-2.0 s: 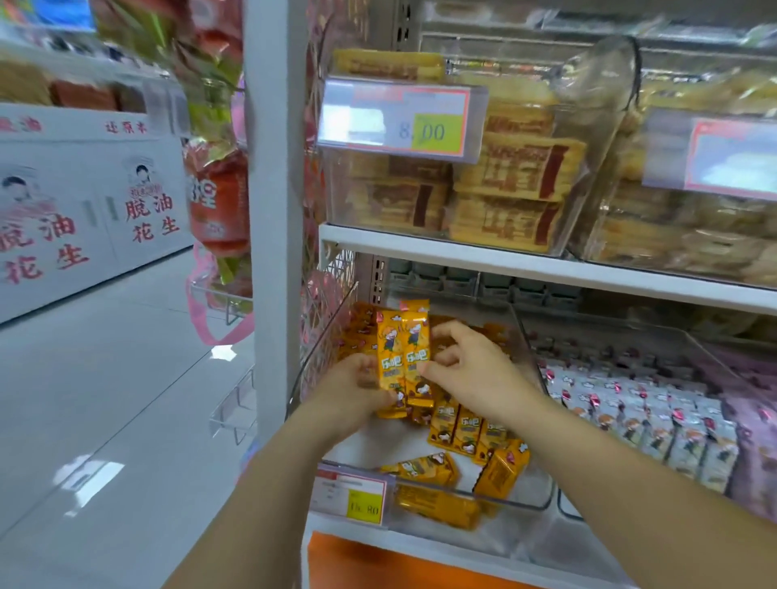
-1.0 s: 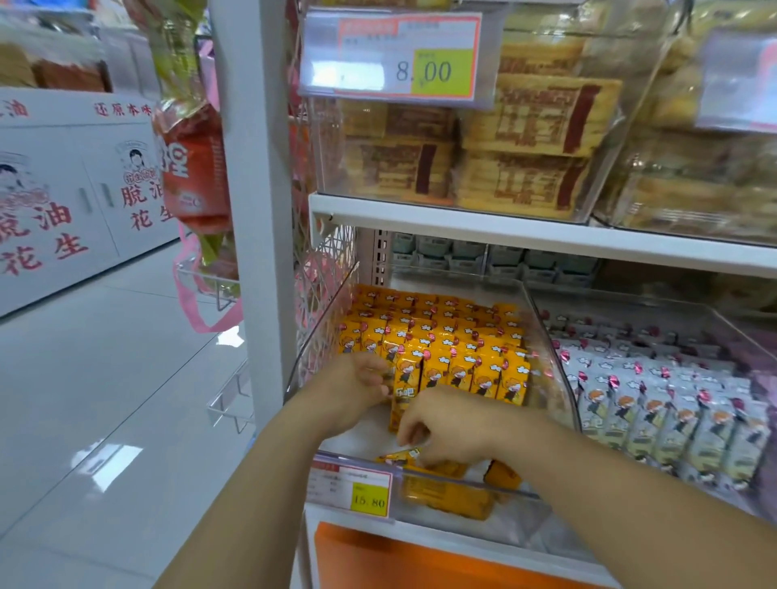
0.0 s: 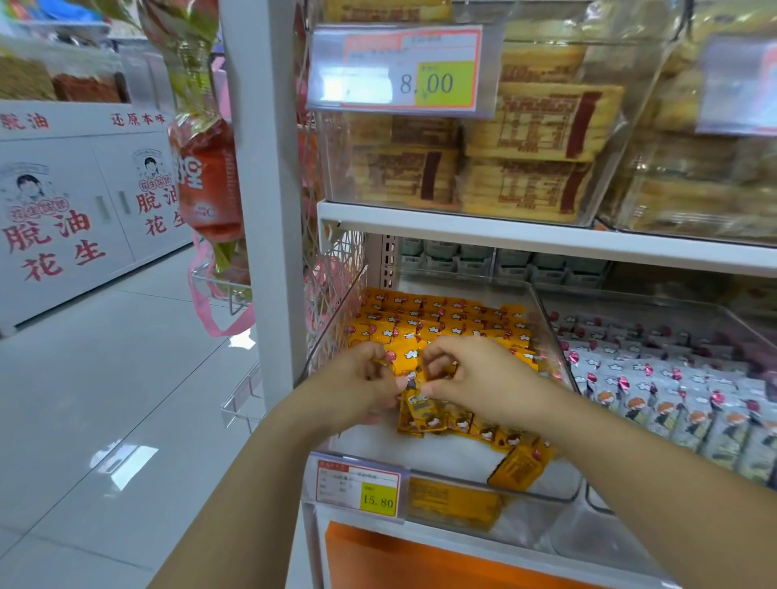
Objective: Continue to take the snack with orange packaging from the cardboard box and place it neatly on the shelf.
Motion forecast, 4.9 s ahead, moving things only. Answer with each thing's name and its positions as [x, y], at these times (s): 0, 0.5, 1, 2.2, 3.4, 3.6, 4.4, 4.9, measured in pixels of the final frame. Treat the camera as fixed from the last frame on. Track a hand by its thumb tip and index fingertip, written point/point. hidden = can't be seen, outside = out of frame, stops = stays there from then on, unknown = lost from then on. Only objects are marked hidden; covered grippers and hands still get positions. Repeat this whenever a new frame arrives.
orange snack pack: [415, 389] [390, 388] hidden hidden hidden hidden hidden hidden
orange snack pack: [522, 465] [521, 453] [463, 362] [369, 395] hidden hidden hidden hidden
orange snack pack: [456, 503] [456, 503] [456, 503] [456, 503] [460, 389] [458, 377] [456, 399] [435, 385]
left hand: [407, 375]/[400, 367] [385, 373]/[380, 365] [427, 358]/[429, 327] [312, 363]/[325, 350] [445, 433]/[437, 400] [444, 420]/[434, 376] [416, 390]/[419, 337] [402, 386]/[407, 343]
right hand: [414, 383]/[409, 355] [504, 432]/[484, 404] [468, 336]/[465, 341] [370, 414]/[372, 403] [467, 417]/[450, 358] [465, 375]/[468, 337] [450, 376]/[434, 341] [435, 365]/[421, 337]

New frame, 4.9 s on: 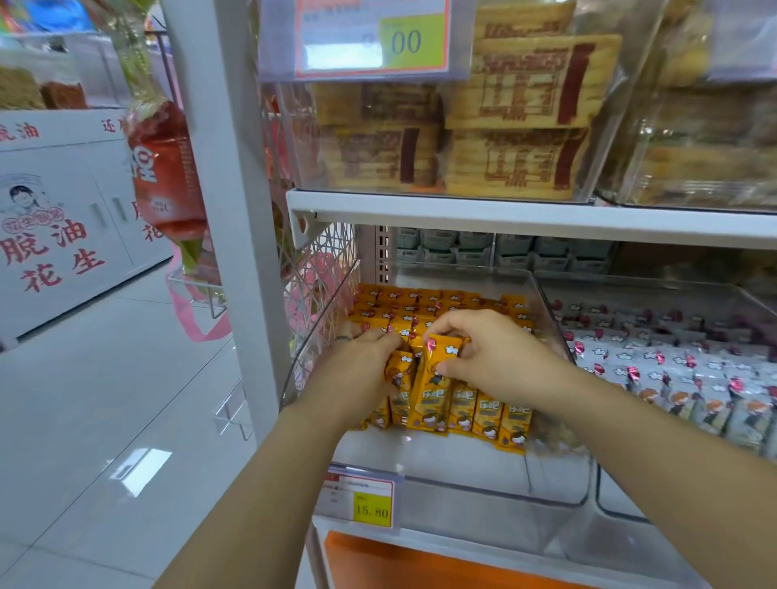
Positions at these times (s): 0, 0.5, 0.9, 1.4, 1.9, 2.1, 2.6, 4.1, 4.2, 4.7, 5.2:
orange snack pack: [433, 383] [425, 376] [421, 355] [394, 385] hidden hidden hidden hidden hidden hidden hidden
left hand: [398, 385]/[402, 340] [376, 376]/[383, 339] [376, 373]/[380, 342] [380, 361]/[397, 319] [312, 404]/[332, 391] [316, 396]/[333, 380] [536, 509]/[564, 492] outside outside outside outside
right hand: [430, 362]/[414, 333] [419, 353]/[401, 326] [414, 333]/[401, 300] [398, 350]/[391, 326] [375, 401]/[347, 395] [362, 404]/[337, 380] [571, 527]/[540, 517] outside outside outside outside

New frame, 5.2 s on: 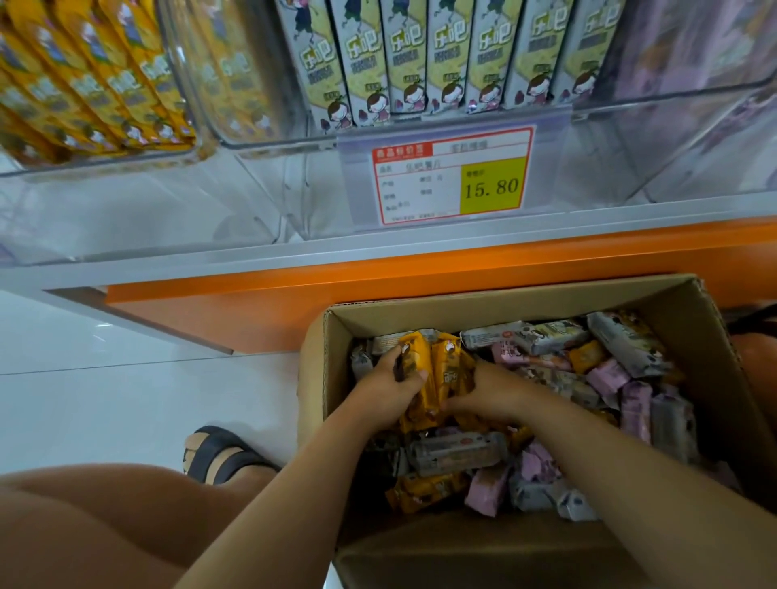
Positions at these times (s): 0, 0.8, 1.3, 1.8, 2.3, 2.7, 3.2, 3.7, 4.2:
bunch of orange snack packs: [433, 376] [422, 367] [423, 369] [460, 411] hidden hidden outside outside outside
left hand: [428, 363]/[399, 336] [399, 341]/[387, 327] [406, 345]/[400, 337] [440, 360]/[430, 329] unknown
right hand: [438, 403]/[449, 386] [428, 402]/[435, 376] [431, 382]/[440, 366] [476, 424]/[476, 398] unknown

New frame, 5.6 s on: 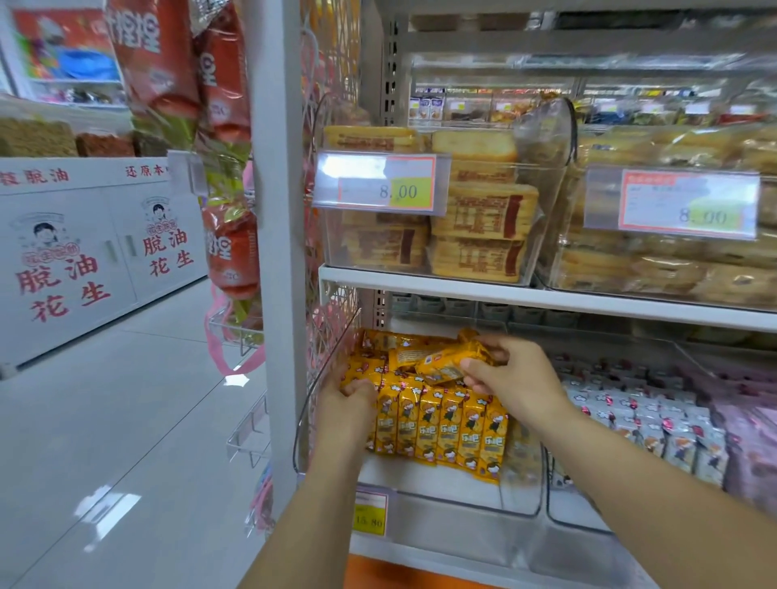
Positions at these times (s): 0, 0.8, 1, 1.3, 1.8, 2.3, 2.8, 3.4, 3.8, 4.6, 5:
orange snack pack: [452, 361] [285, 397] [264, 401] [220, 422] [333, 441] [339, 450] [339, 450] [339, 450] [339, 450] hidden hidden
orange snack pack: hidden [427, 359] [427, 359] [427, 359] [427, 359] [407, 361] [395, 381] [400, 384] [414, 414] [384, 438] [384, 438]
orange snack pack: hidden [384, 346] [384, 346] [384, 346] [384, 346] [384, 346] [384, 346] [384, 346] [384, 346] [390, 345] [415, 340]
left hand: [371, 383]/[350, 356] [321, 382]/[308, 352] [317, 383]/[296, 360] [318, 394]/[308, 362] [295, 403]/[299, 407] [309, 398]/[314, 398] [369, 374]/[382, 379] [404, 399]/[382, 347] [350, 403]/[352, 374] [353, 417]/[360, 402] [369, 418]/[380, 396]
right hand: [463, 359]/[473, 330] [378, 362]/[368, 381] [357, 405]/[335, 386] [338, 411]/[316, 352] [356, 428]/[366, 405] [421, 364]/[407, 329] [410, 401]/[397, 378] [389, 431]/[403, 386] [415, 402]/[416, 370] [405, 357]/[412, 329] [425, 348]/[428, 323]

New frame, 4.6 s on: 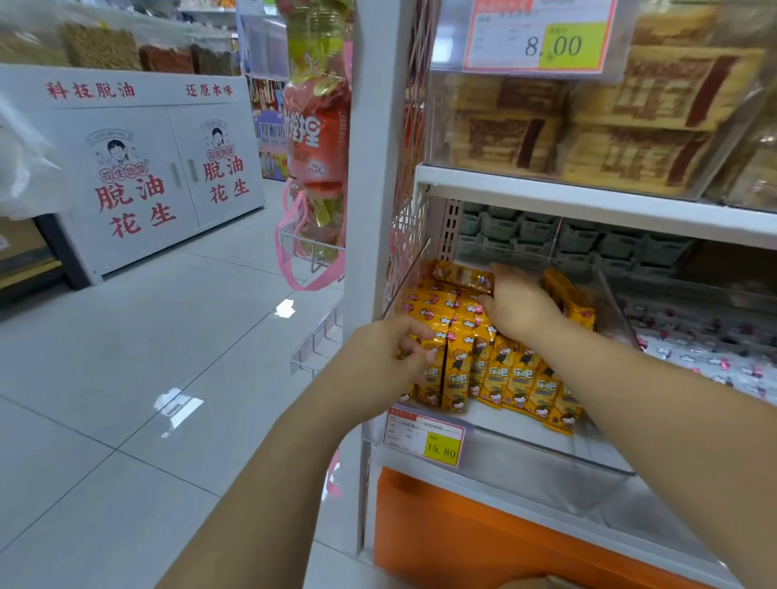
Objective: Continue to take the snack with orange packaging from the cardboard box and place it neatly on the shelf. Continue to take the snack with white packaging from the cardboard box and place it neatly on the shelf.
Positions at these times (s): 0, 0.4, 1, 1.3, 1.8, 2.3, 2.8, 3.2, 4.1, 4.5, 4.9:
orange snack pack: [466, 278] [507, 270] [487, 377] [486, 378] [486, 378] [486, 378] [486, 378] [486, 378] hidden hidden hidden
orange snack pack: [568, 298] [568, 298] [568, 298] [560, 289] [564, 275] [510, 376] [523, 387] [555, 406] hidden hidden hidden
left hand: [430, 345]/[438, 331] [444, 349]/[456, 328] [451, 352]/[465, 324] [462, 349]/[482, 320] [471, 345]/[489, 315] [478, 354]/[493, 323] [502, 363]/[519, 351] outside outside outside outside
right hand: [479, 293]/[489, 265] [514, 281]/[519, 255] [484, 367]/[479, 328] [520, 314]/[524, 279] [567, 297]/[554, 257] [510, 359]/[503, 328] [545, 361]/[535, 334] outside outside outside outside

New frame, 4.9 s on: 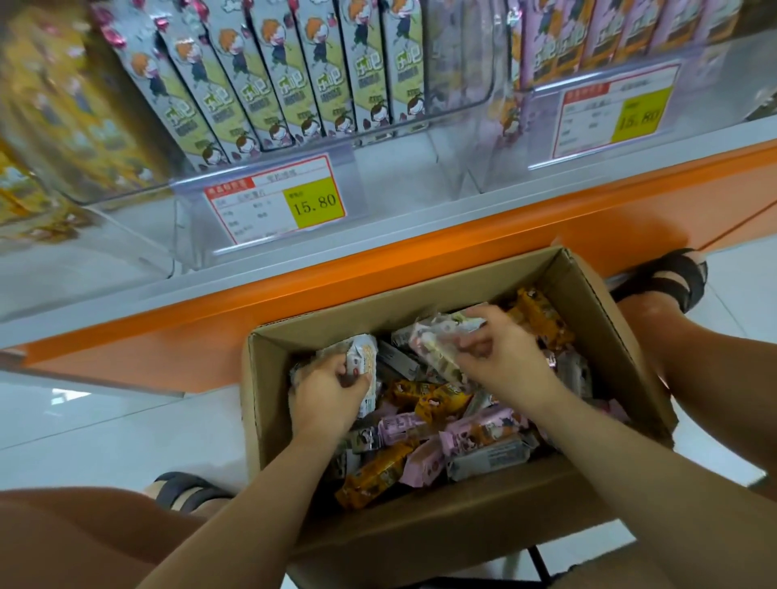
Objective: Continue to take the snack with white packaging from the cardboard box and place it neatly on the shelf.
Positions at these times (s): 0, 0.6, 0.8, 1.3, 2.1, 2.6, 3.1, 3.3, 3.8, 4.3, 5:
white snack pack: [439, 349] [403, 366] [403, 366] [394, 364] hidden hidden hidden hidden hidden hidden hidden
bunch of white snack packs: [352, 370] [353, 370] [356, 373] [360, 381] [364, 372] [366, 373] [363, 370] [362, 369] [357, 366] [357, 369] [379, 388]
left hand: [364, 370]/[352, 375] [362, 369]/[347, 359] [364, 372]/[333, 343] [366, 378]/[333, 336] [372, 404]/[329, 351] [362, 385]/[335, 365] [349, 374]/[328, 362] [348, 374]/[325, 361] [350, 361]/[330, 354] [351, 366]/[332, 346] unknown
right hand: [449, 355]/[461, 310] [434, 349]/[432, 308] [428, 347]/[437, 328] [403, 381]/[399, 338] [377, 386]/[386, 336] [373, 374]/[391, 359] [366, 341]/[379, 361] [356, 352]/[383, 350] [344, 357]/[380, 317] [340, 370]/[378, 316] unknown

